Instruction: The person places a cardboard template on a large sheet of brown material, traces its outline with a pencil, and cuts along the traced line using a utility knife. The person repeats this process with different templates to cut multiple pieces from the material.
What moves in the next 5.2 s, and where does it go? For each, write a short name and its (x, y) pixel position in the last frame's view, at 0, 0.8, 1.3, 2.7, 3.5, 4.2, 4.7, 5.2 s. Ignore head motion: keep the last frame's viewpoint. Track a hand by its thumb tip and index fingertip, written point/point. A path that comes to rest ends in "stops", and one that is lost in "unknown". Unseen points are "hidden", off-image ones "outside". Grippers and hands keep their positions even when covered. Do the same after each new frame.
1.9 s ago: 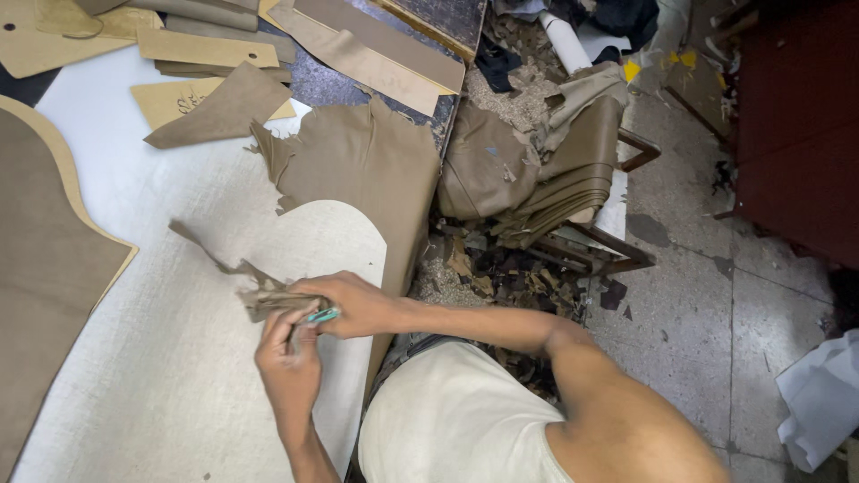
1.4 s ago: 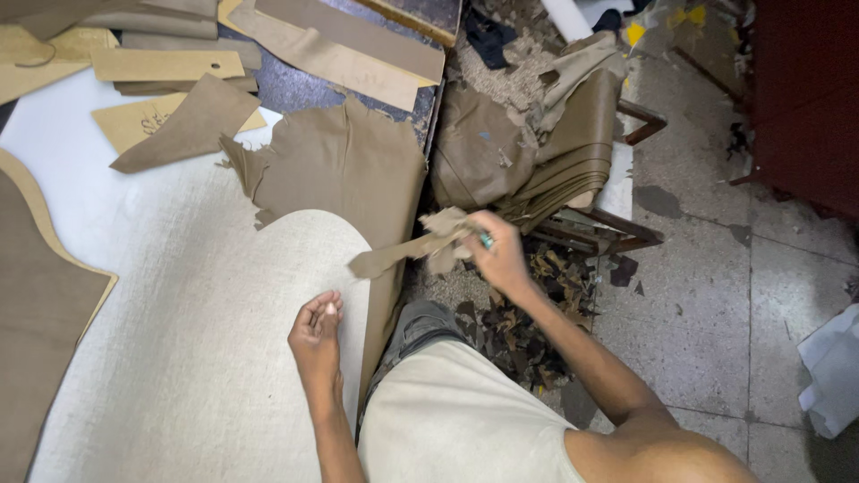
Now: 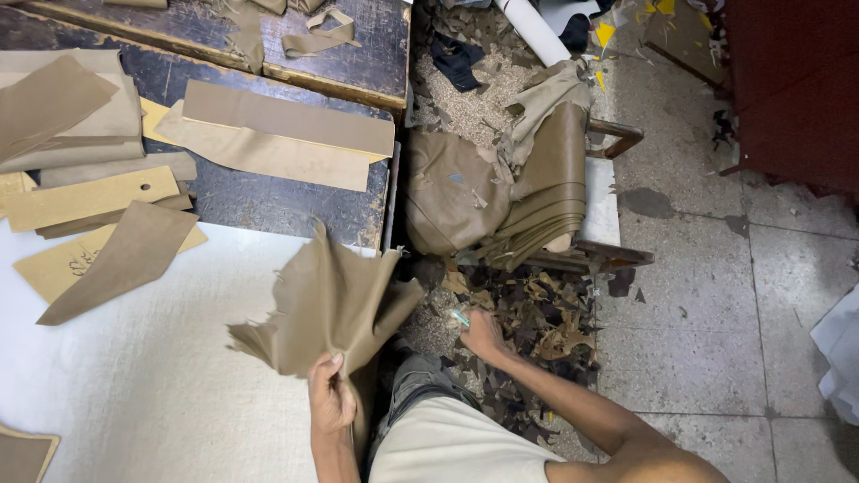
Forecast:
teal utility knife: (460, 318) (324, 354) (192, 273) hidden (249, 265) (308, 261) (329, 269) (356, 253)
large brown leather sheet: (329, 306) outside outside hidden outside outside outside outside
left hand: (335, 353)/(335, 365) outside outside outside outside outside outside (331, 264)/(295, 260)
right hand: (467, 329)/(464, 316) (307, 369)/(294, 350) (197, 310)/(186, 259) unknown

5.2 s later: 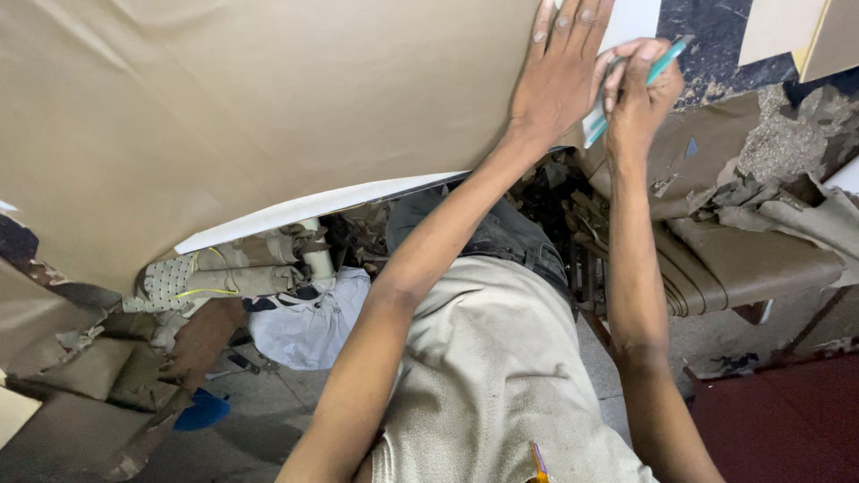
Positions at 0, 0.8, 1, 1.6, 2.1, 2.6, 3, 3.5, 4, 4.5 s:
teal utility knife: (639, 89) (307, 11) outside outside outside outside outside (357, 31) (436, 160) outside
large brown leather sheet: (268, 107) (268, 107) (268, 107) (188, 70) (195, 89) (433, 136) stops
large curved cardboard template: hidden hidden hidden hidden hidden outside outside outside (218, 64) (252, 78)
left hand: (609, 52)/outside (117, 252)/(92, 265) (136, 263)/(133, 254) (165, 261)/(163, 256) (159, 256)/(168, 259) (193, 182)/(153, 164) (192, 181)/(151, 162) (165, 194)/(128, 174) (153, 212)/(129, 197) (157, 212)/(147, 202)
right hand: (635, 45)/(608, 58) outside outside outside outside outside unknown

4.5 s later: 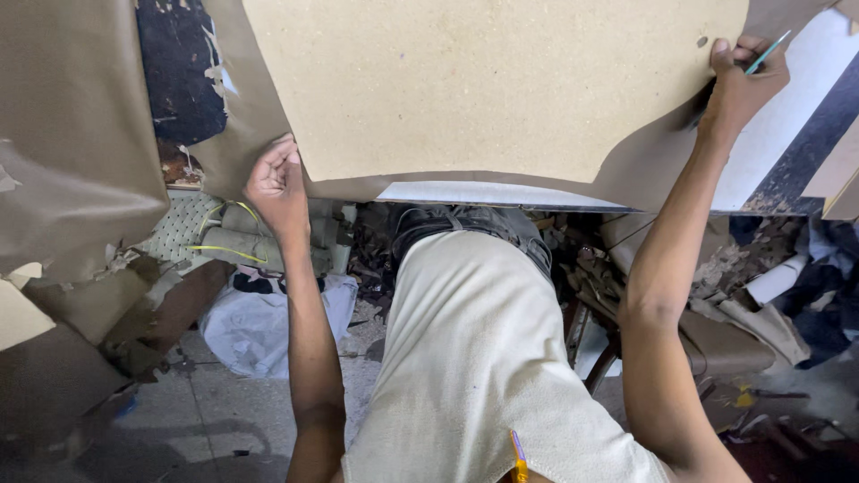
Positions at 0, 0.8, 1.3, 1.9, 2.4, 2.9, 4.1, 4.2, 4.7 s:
teal utility knife: (765, 55) (690, 108) (692, 112) hidden hidden (745, 130) (709, 120) stops
large curved cardboard template: (483, 81) (437, 76) (492, 92) (486, 93) (512, 108) (532, 116) (546, 101) (546, 93) (523, 106)
left hand: (295, 155)/(291, 142) (241, 164)/(229, 151) (274, 148)/(263, 138) (264, 148)/(260, 138) (303, 153)/(299, 140) (321, 149)/(319, 139) (304, 131)/(294, 122) (304, 129)/(294, 121) (297, 134)/(289, 125)
right hand: (721, 33)/(737, 31) (667, 91)/(683, 77) (679, 96)/(696, 89) (681, 91)/(675, 83) (698, 101)/(706, 83) (711, 121)/(734, 96) (673, 116)/(711, 99) (671, 116)/(706, 99) (678, 113)/(692, 103)

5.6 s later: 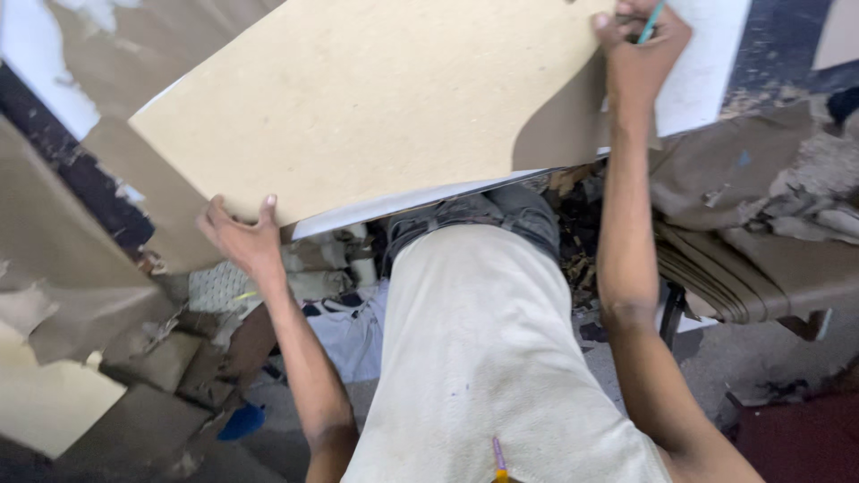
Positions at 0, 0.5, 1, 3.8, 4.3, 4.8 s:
teal utility knife: (651, 23) (529, 168) (634, 58) (632, 40) hidden hidden
large curved cardboard template: (369, 101) (319, 96) (367, 87) (378, 133) (336, 133) (339, 121)
left hand: (267, 204)/(220, 199) (279, 207)/(196, 181) (274, 214)/(193, 187) (246, 224)/(219, 212) (294, 209)/(222, 215) (305, 209)/(212, 163)
right hand: (600, 21)/(617, 10) (485, 137)/(491, 127) (577, 44)/(595, 26) (611, 33)/(627, 33) unknown

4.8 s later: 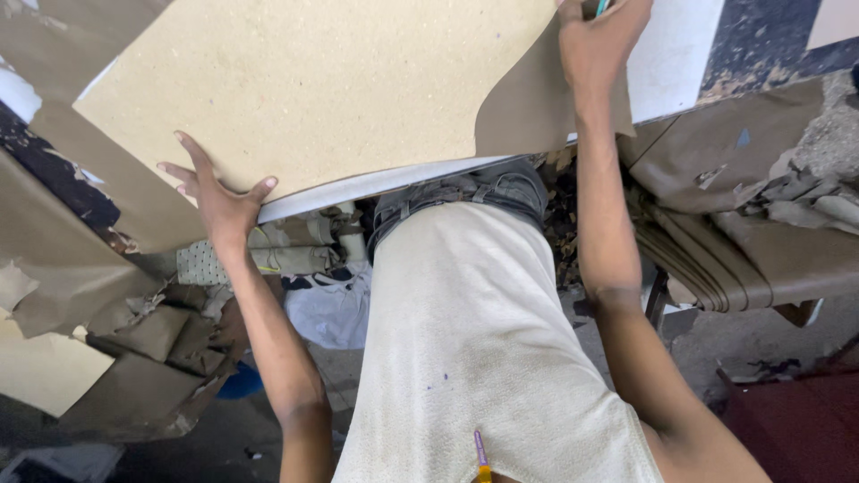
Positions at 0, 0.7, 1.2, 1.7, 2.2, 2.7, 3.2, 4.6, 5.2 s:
teal utility knife: hidden outside outside outside outside (219, 141) (189, 121) hidden hidden
large curved cardboard template: (309, 94) (336, 44) (320, 65) stops
left hand: (277, 187)/(176, 140) (276, 193)/(170, 134) (273, 178)/(172, 127) (257, 154)/(179, 121) (251, 128)/(191, 109) (247, 100)/(190, 79) (274, 89)/(245, 75) (261, 106)/(202, 83) (287, 136)/(246, 44)

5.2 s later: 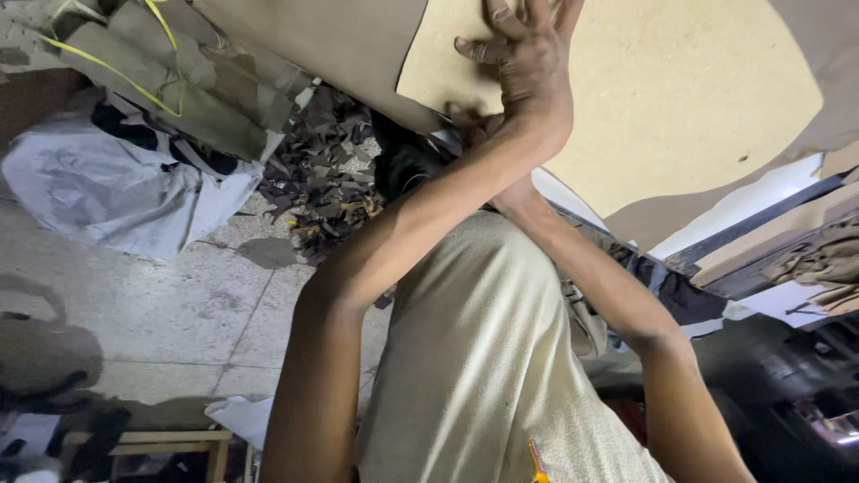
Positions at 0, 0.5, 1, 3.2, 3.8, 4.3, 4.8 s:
teal utility knife: hidden hidden hidden (650, 196) (572, 209) (540, 205) (642, 261)
left hand: (480, 60)/outside (495, 88)/outside (466, 89)/outside (616, 133)/(630, 131) unknown
right hand: (467, 149)/(468, 134) (413, 145)/(408, 116) (554, 223)/(558, 189) (648, 199)/(646, 197) (561, 220)/(573, 211) (529, 220)/(537, 207) (649, 255)/(650, 249)

